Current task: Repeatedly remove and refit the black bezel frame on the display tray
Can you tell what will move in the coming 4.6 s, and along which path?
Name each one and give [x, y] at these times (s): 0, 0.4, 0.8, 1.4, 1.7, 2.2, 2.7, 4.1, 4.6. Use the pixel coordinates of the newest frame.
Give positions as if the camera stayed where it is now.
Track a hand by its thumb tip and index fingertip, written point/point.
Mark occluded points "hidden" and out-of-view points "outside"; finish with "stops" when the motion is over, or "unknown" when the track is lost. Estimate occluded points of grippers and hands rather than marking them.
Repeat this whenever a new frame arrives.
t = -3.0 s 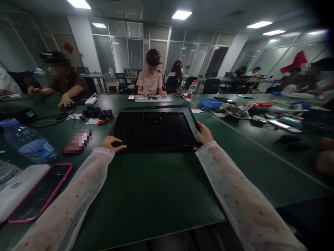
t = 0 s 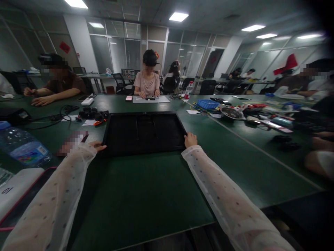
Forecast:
right hand: [186, 136]/[186, 134] [176, 130]/[179, 122] [162, 130]/[164, 124] [163, 130]/[164, 124] unknown

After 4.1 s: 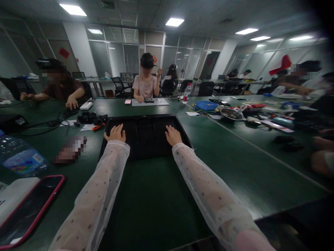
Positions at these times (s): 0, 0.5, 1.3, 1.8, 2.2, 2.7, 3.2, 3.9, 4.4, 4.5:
left hand: [123, 130]/[123, 124] [109, 144]/[105, 140] [137, 148]/[137, 136] [140, 150]/[141, 142] [112, 147]/[113, 139] [109, 149]/[108, 141] [136, 148]/[137, 137] [141, 151]/[143, 145] [141, 151]/[143, 148] [141, 151]/[143, 148]
right hand: [167, 132]/[166, 126] [186, 139]/[187, 129] [162, 142]/[166, 129] [156, 147]/[156, 135] [180, 137]/[184, 128] [182, 141]/[181, 136] [167, 141]/[170, 129] [162, 146]/[162, 135] [162, 146]/[162, 133] [162, 146]/[160, 137]

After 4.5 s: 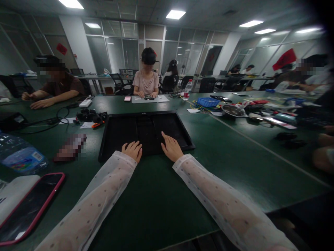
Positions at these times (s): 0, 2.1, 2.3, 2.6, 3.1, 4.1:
left hand: [141, 148]/[143, 146] [107, 142]/[103, 141] unknown
right hand: [162, 143]/[161, 134] [185, 136]/[184, 131] [185, 137]/[184, 131] [185, 137]/[184, 131] [184, 137]/[183, 130] [187, 134]/[188, 123]

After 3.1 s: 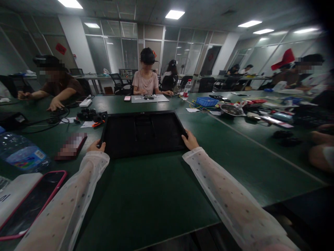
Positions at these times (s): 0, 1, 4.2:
black rectangular bezel frame: [143, 132] [142, 127] [228, 118]
black display tray panel: [143, 133] [144, 133] [220, 124]
right hand: [183, 135]/[183, 129] [186, 133]/[187, 122] [232, 138]/[255, 129]

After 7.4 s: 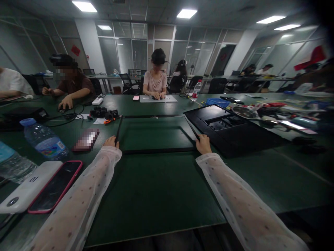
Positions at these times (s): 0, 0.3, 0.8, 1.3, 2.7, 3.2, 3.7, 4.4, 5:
black rectangular bezel frame: [156, 132] [159, 120] [156, 136] [158, 134] [154, 110] [158, 115] [154, 119] [153, 129] [152, 130]
black display tray panel: [228, 128] [228, 128] [228, 128] [228, 128] [230, 129] [192, 126] [153, 132] stops
right hand: [196, 139]/[195, 134] [203, 133]/[206, 122] [196, 141]/[194, 134] [197, 140]/[195, 133] [238, 149]/[263, 145] [207, 141]/[221, 133] [200, 125]/[197, 126] [194, 137]/[193, 130] [191, 136]/[191, 131]

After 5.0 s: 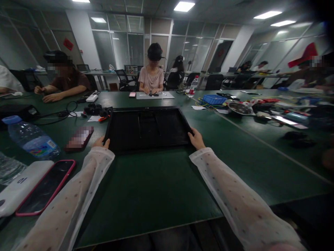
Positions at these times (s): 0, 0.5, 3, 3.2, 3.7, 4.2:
black rectangular bezel frame: [148, 127] [149, 128] [148, 135] stops
black display tray panel: [148, 129] [149, 130] [148, 137] stops
left hand: [109, 139]/[107, 136] [108, 144]/[106, 141] [103, 147]/[101, 145] [103, 146]/[102, 145] [105, 145]/[102, 141] [106, 145]/[103, 143]
right hand: [188, 132]/[187, 127] [190, 133]/[189, 127] [195, 140]/[192, 134] [193, 140]/[192, 134] stops

